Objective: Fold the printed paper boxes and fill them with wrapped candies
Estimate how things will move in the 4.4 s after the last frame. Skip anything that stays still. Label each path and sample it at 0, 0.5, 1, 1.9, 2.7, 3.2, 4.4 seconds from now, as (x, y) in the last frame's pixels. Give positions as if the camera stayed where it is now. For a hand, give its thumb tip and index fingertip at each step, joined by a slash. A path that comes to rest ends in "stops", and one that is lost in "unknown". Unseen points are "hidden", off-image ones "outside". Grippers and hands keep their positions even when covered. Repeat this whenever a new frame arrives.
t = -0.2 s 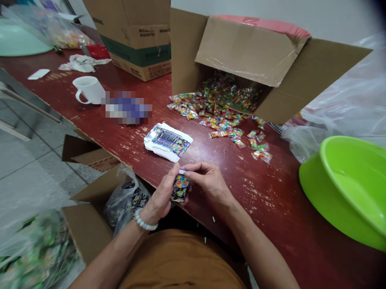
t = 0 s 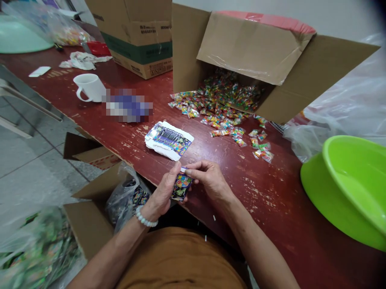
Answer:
purple printed paper box: (182, 185) (139, 177) hidden hidden hidden hidden hidden
purple printed paper box: (182, 144) (182, 144) (182, 144) (184, 166) (191, 177) (189, 189) (187, 186)
left hand: (180, 162)/(193, 179) (137, 164)/(153, 161) (147, 167)/(142, 154) (184, 165)/(187, 158) (196, 178)/(191, 167) (193, 176)/(190, 172) (187, 162)/(198, 166)
right hand: (184, 171)/(187, 172) (174, 187)/(178, 164) (192, 161)/(194, 152) (197, 148)/(199, 151) (194, 168)/(196, 164) (197, 170)/(198, 173) (195, 172)/(193, 175)

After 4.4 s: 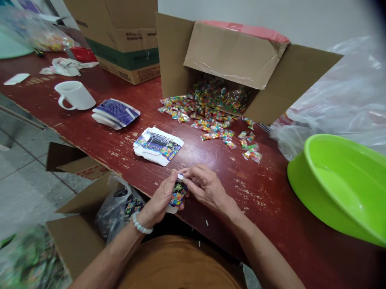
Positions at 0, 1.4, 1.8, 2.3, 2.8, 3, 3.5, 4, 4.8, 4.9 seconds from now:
purple printed paper box: (177, 193) (147, 229) (163, 206) (172, 200) (171, 206) (169, 209) (168, 206) (106, 202) hidden hidden
orange wrapped candy: (206, 136) (195, 153) (179, 188) hidden hidden hidden hidden hidden hidden hidden
left hand: (176, 169)/(189, 171) (148, 233)/(154, 225) (169, 212)/(175, 201) (174, 211)/(179, 198) (176, 189)/(183, 192) (170, 182)/(183, 192) (169, 178)/(183, 177) (104, 184)/(115, 178) (168, 161)/(157, 144) (167, 162)/(157, 144)
right hand: (184, 180)/(183, 183) (196, 157)/(190, 152) (184, 191)/(178, 191) (178, 190)/(180, 177) (175, 194)/(174, 185) (177, 193)/(174, 191) (175, 191)/(175, 195) (186, 182)/(189, 168) (168, 153)/(179, 144) (170, 149)/(181, 141)

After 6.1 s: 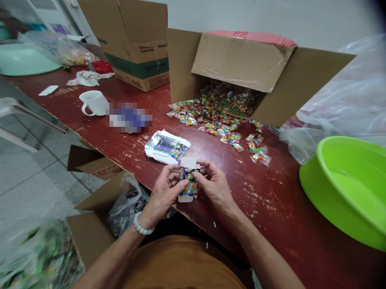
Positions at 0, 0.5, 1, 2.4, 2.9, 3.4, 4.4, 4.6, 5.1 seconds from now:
purple printed paper box: (189, 181) (187, 195) (187, 195) (182, 190) (194, 180) (195, 188) (187, 198) (187, 197) (172, 196)
orange and green wrapped candy: hidden hidden hidden (239, 149) (214, 160) (203, 176) hidden hidden hidden
green and red wrapped candy: hidden hidden hidden (242, 152) (213, 160) stops
left hand: (190, 180)/(184, 169) (187, 182)/(186, 180) (187, 176)/(195, 185) (178, 197)/(184, 184) (195, 192)/(200, 182) (200, 183)/(205, 180) (186, 171)/(202, 177) (184, 171)/(202, 174) (177, 176)/(186, 171)
right hand: (192, 172)/(195, 165) (193, 179)/(197, 176) (194, 180)/(192, 179) (242, 155)/(242, 150) (225, 147)/(227, 145) (214, 165)/(209, 160) (195, 187)/(191, 186) (192, 184)/(193, 185) (176, 206)/(174, 183)

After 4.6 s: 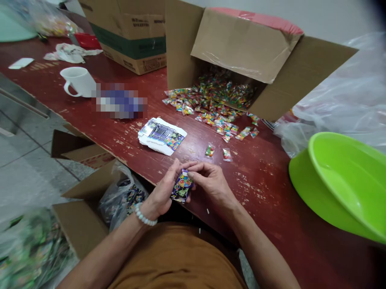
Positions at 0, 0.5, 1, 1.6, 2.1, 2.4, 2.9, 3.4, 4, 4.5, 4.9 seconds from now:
purple printed paper box: (182, 185) (166, 184) hidden hidden hidden hidden hidden hidden hidden hidden hidden
purple printed paper box: (175, 140) (175, 140) (175, 140) (173, 140) (175, 162) (178, 174) (182, 172) (182, 186) (178, 184) stops
left hand: (179, 159)/(197, 164) (171, 164)/(181, 159) (118, 166)/(118, 156) (173, 152)/(163, 134) (177, 159)/(183, 155) (188, 181)/(191, 183) (186, 170)/(177, 156) (185, 174)/(182, 170) (176, 161)/(190, 170) stops
right hand: (187, 172)/(188, 174) (170, 193)/(169, 171) (191, 162)/(192, 152) (176, 138)/(184, 134) (187, 143)/(190, 143) (188, 156)/(187, 149) (188, 160)/(191, 156) (189, 169)/(192, 166) (186, 168)/(186, 170) (184, 166)/(182, 167) (183, 166)/(180, 167)

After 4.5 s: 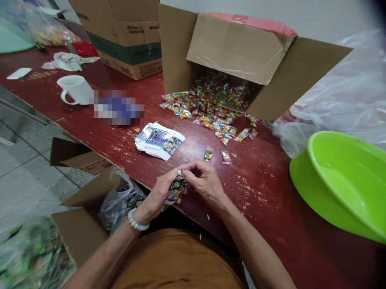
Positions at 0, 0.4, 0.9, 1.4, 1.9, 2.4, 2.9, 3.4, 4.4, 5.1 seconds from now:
purple printed paper box: (176, 187) (176, 189) (176, 185) (179, 173) (171, 169) (179, 187) (178, 186) (176, 188) (162, 191) hidden
green and red wrapped candy: (208, 154) (208, 154) (208, 154) (209, 152) (192, 163) (186, 170) hidden hidden hidden hidden
left hand: (178, 169)/(190, 174) (176, 168)/(191, 174) (175, 162)/(190, 166) (185, 175)/(180, 159) (177, 172)/(164, 169) (190, 186)/(189, 173) (177, 162)/(189, 176) (182, 171)/(187, 167) (167, 169)/(176, 162) (162, 160)/(159, 145)
right hand: (182, 172)/(180, 173) (181, 172)/(179, 173) (181, 176)/(178, 177) (202, 158)/(203, 148) (194, 157)/(200, 158) (186, 166)/(186, 169) (184, 172)/(183, 164) (184, 174)/(178, 168) (168, 193)/(168, 178) (180, 151)/(183, 139)

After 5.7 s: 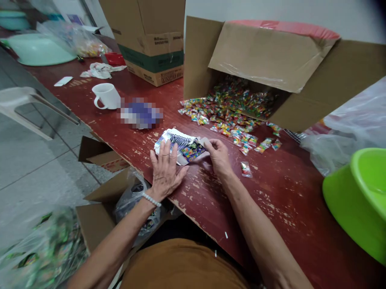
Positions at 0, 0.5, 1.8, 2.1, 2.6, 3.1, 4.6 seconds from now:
purple printed paper box: (194, 150) (200, 193) (201, 204) (197, 201) (199, 198) (197, 192) (205, 200)
left hand: (188, 165)/(177, 144) (204, 199)/(210, 197) (204, 187)/(199, 176) (196, 175)/(207, 188) (198, 177)/(207, 176) (206, 186)/(198, 174) (208, 178)/(215, 190)
right hand: (203, 142)/(205, 145) (209, 168)/(206, 161) (208, 183)/(209, 183) (204, 182)/(204, 183) (206, 186)/(203, 191) (244, 167)/(248, 168) (215, 185)/(212, 174)

